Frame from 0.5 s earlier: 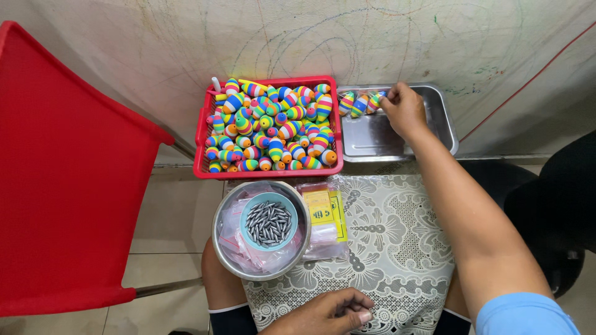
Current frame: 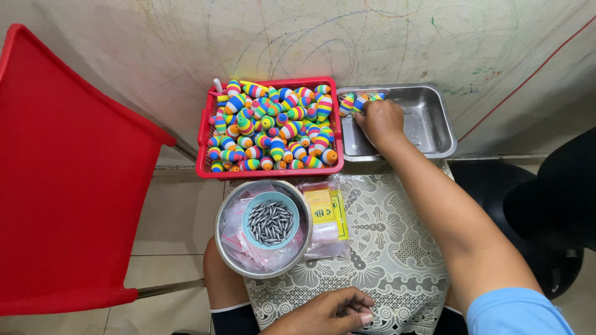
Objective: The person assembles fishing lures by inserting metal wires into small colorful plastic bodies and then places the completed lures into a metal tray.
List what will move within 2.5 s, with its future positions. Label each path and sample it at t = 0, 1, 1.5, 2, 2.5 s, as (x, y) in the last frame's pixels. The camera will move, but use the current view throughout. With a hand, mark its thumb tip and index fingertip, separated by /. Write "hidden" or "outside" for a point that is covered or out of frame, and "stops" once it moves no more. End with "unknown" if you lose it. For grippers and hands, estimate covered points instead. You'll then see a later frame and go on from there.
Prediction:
left hand: (369, 319)/(373, 311) (369, 324)/(373, 313) (354, 323)/(360, 299) (317, 189)/(313, 175) (325, 138)/(313, 128)
right hand: (355, 115)/(368, 114) (363, 110)/(371, 113) (366, 189)/(371, 184) (351, 238)/(355, 231) (351, 240)/(355, 235)

